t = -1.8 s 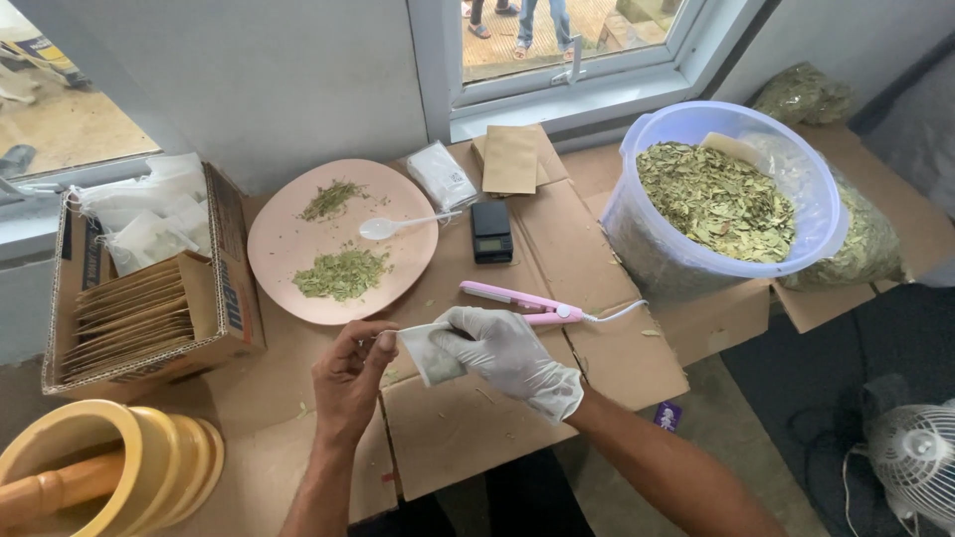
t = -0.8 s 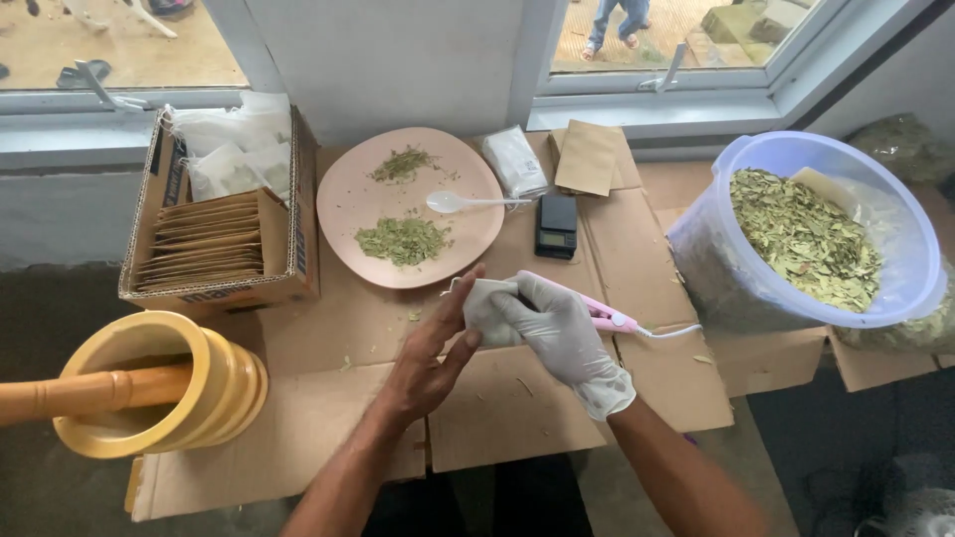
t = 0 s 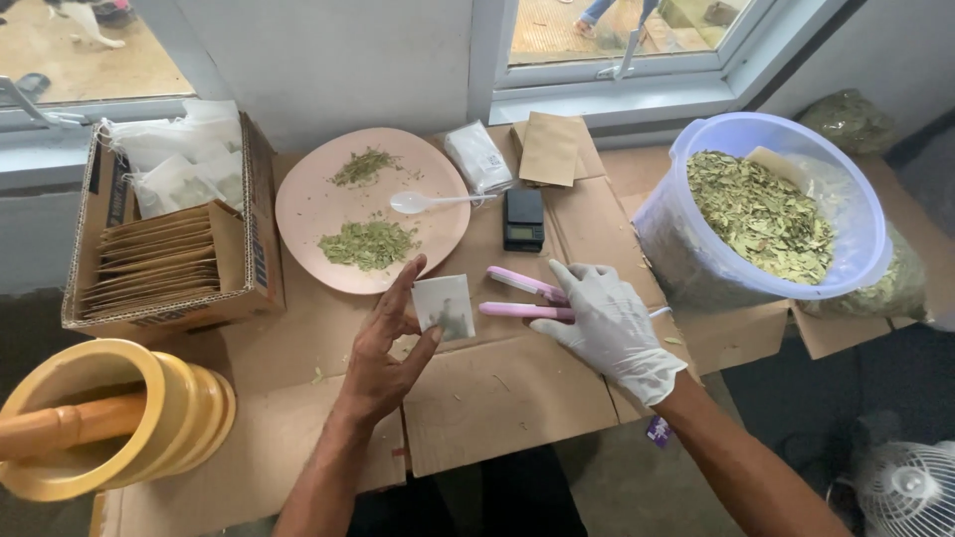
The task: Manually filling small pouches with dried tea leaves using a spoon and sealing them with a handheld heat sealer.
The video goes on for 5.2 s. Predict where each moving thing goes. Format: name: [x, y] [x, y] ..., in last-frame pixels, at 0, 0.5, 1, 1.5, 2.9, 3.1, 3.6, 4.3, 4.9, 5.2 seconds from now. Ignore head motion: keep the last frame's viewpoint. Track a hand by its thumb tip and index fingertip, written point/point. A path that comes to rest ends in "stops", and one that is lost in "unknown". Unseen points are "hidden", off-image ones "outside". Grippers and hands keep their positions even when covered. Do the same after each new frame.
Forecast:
small white filled tea bag: [443, 309] [451, 315] [454, 322] [455, 329] [462, 329] [453, 327] [439, 327] stops
pink handheld heat sealer: [540, 300] [555, 285] [562, 296] [519, 304] [499, 307] [491, 305] [481, 302] stops
left hand: [435, 332]/[410, 266] [443, 336]/[419, 264] [448, 341]/[426, 268] [450, 345]/[436, 273] [457, 346]/[449, 274] [453, 339]/[439, 269] [440, 323]/[434, 264] stops
right hand: [536, 329]/[551, 266] [556, 312]/[560, 269] [543, 331]/[546, 266] [511, 336]/[517, 284] [494, 329]/[497, 305] [486, 323]/[488, 300] [470, 320]/[469, 298] stops

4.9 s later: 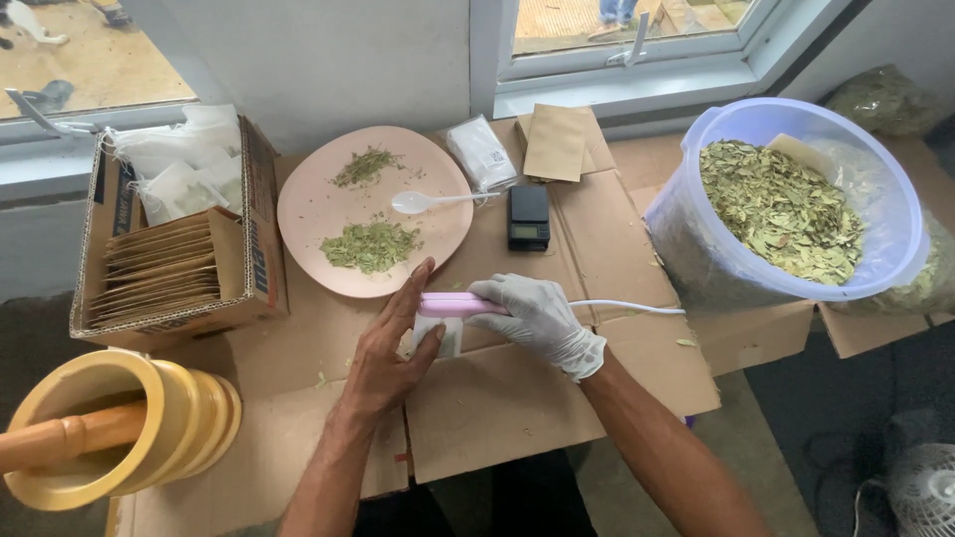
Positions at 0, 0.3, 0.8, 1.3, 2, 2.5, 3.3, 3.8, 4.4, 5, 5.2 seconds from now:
small white filled tea bag: [439, 328] [436, 328] [437, 327] [436, 327] [437, 326] [433, 328] [438, 327] [437, 327] [438, 329] [390, 307] [391, 306]
pink handheld heat sealer: [480, 304] [476, 302] [468, 302] [460, 298] [464, 296] [443, 309] [475, 301] [477, 300] [473, 302] [516, 309] [515, 310]
left hand: [442, 328]/[428, 263] [442, 328]/[428, 263] [441, 328]/[427, 262] [438, 327]/[424, 263] [437, 327]/[422, 261] [437, 326]/[419, 262] [438, 330]/[424, 262] [439, 329]/[423, 262] [437, 330]/[423, 262] [387, 309]/[341, 254] [386, 308]/[342, 254]
right hand: [470, 321]/[470, 297] [470, 321]/[470, 296] [470, 320]/[471, 297] [470, 320]/[471, 295] [470, 319]/[470, 294] [470, 320]/[469, 293] [471, 319]/[472, 293] [470, 321]/[470, 294] [469, 319]/[467, 291] [513, 331]/[505, 277] [511, 336]/[502, 287]

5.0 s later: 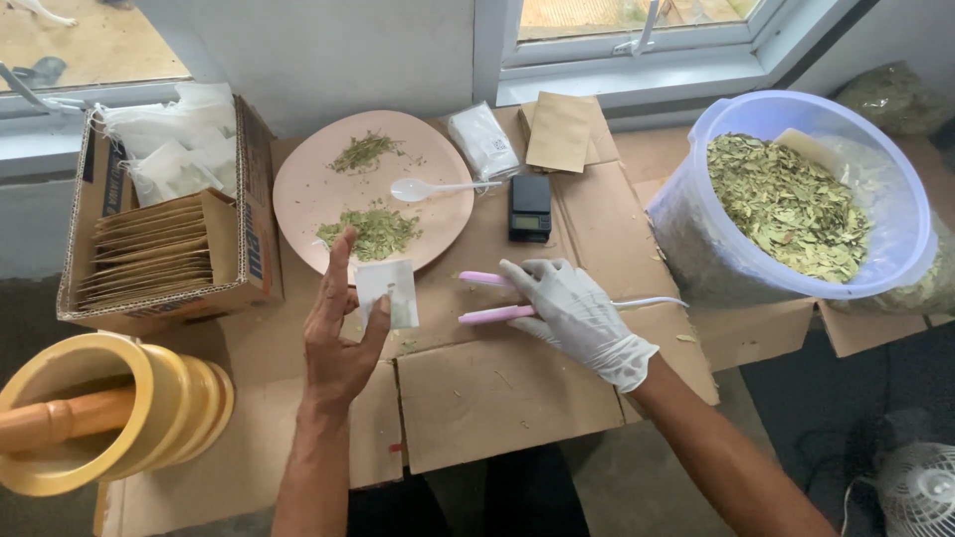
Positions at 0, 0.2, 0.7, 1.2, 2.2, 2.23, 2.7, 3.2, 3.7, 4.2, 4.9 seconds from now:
small white filled tea bag: [386, 295] [388, 295] [387, 294] [389, 296] [386, 298] [387, 298] [384, 299] [411, 304] [418, 311] [433, 317] [494, 253]
pink handheld heat sealer: [519, 300] [518, 300] [497, 311] stops
brown kraft paper pouch: [560, 131] [560, 131] [560, 131] [560, 131] [557, 128] [557, 128] [556, 108] [442, 241] [400, 357] [403, 359] [393, 346]
left hand: [384, 298]/[337, 240] [383, 297]/[338, 241] [384, 298]/[340, 240] [385, 301]/[344, 239] [383, 301]/[343, 242] [384, 301]/[344, 242] [381, 305]/[342, 244] [406, 305]/[365, 234] [413, 313]/[387, 232] [428, 322]/[419, 243] [405, 323]/[350, 235]
right hand: [512, 323]/[505, 268] [510, 328]/[502, 278] [517, 299]/[512, 259] [571, 187]/[566, 146] [567, 161]/[569, 158] [569, 158]/[570, 156] [596, 103]/[574, 102] [487, 215]/[476, 172] [432, 296]/[425, 282] [457, 284]/[447, 276] [487, 246]/[476, 199]

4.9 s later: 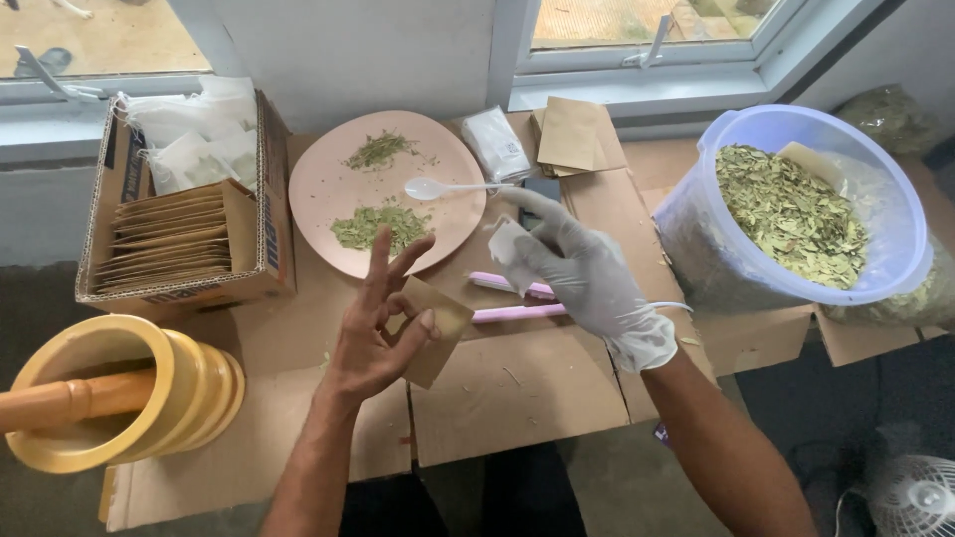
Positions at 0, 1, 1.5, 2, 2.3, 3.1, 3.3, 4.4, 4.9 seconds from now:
small white filled tea bag: [513, 252] [487, 324] hidden hidden hidden hidden hidden hidden [503, 259]
brown kraft paper pouch: [430, 331] [442, 303] [447, 314] [456, 316] [459, 318] [458, 328] [466, 334] [471, 327] [461, 322]
left hand: [424, 317]/[377, 229] [451, 310]/[418, 215] [473, 331]/[474, 275] [463, 340]/[480, 271] [462, 357]/[476, 261] [441, 360]/[480, 271] [450, 372]/[493, 276] [485, 360]/[484, 262] [485, 351]/[464, 265]
right hand: [507, 245]/[498, 199] [459, 304]/[459, 299] [454, 305]/[468, 308] [467, 315]/[467, 308] [459, 319]/[460, 292] [484, 334]/[479, 324] [482, 327]/[477, 318] [494, 301]/[478, 288] [494, 277]/[497, 259]

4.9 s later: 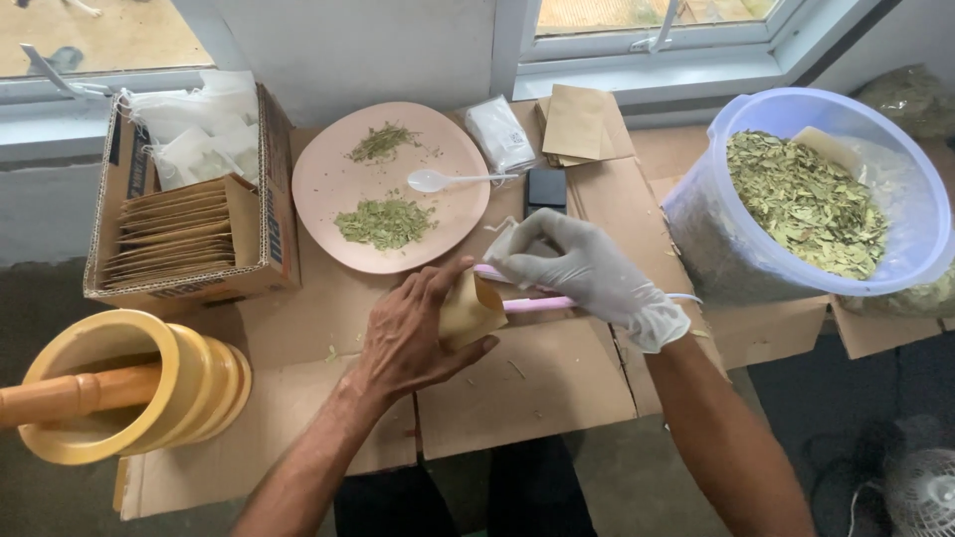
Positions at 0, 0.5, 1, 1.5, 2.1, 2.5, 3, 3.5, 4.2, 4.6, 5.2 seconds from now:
small white filled tea bag: [507, 249] [511, 276] [489, 264] [476, 259] [469, 284] [460, 289] [446, 288] [449, 285] [441, 288] [442, 290] hidden
brown kraft paper pouch: [466, 313] [466, 314] [460, 308] [452, 303] [440, 305] [433, 304] [423, 294] stops
left hand: [490, 342]/[467, 255] [492, 342]/[467, 256] [492, 335]/[446, 247] [486, 328]/[434, 246] [481, 323]/[430, 255] [468, 314]/[431, 254] [449, 307]/[424, 251] [454, 304]/[425, 260] [455, 306]/[424, 267] [450, 300]/[418, 263] [458, 304]/[424, 276]
right hand: [498, 267]/[501, 249] [510, 276]/[505, 254] [478, 275]/[477, 230] [469, 291]/[483, 207] [464, 306]/[460, 294] [445, 315]/[441, 293] [430, 319]/[424, 300] [436, 311]/[434, 285] [443, 312]/[429, 296] [420, 319]/[419, 302] [432, 336]/[424, 315]

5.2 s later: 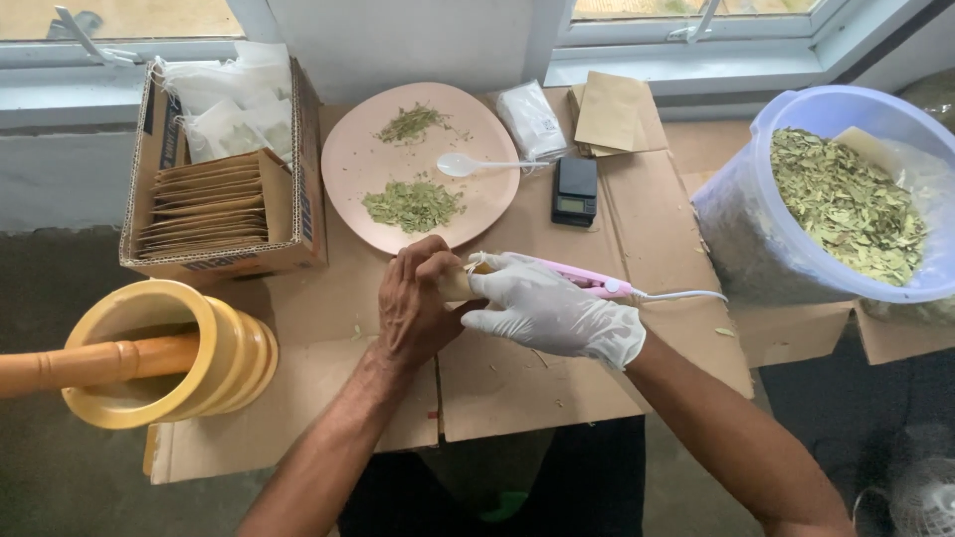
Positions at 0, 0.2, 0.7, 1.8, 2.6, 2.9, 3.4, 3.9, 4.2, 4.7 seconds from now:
brown kraft paper pouch: [454, 283] [452, 285] [451, 274] [489, 280] [486, 276] [472, 260] [461, 263] [459, 258] [469, 250] [480, 276]
left hand: [485, 291]/[455, 261] [483, 291]/[454, 266] [482, 287]/[445, 255] [463, 290]/[467, 276] [458, 295]/[457, 263] [440, 279]/[439, 257] [433, 282]/[427, 257] [430, 276]/[424, 253] [443, 274]/[438, 246] [451, 285]/[460, 264]
right hand: [462, 322]/[453, 300] [455, 328]/[459, 314] [443, 316]/[463, 308] [494, 318]/[470, 277] [505, 289]/[488, 262] [533, 283]/[520, 255] [550, 263]/[542, 236] [515, 285]/[510, 267] [510, 264]/[529, 231] [506, 259]/[509, 259]

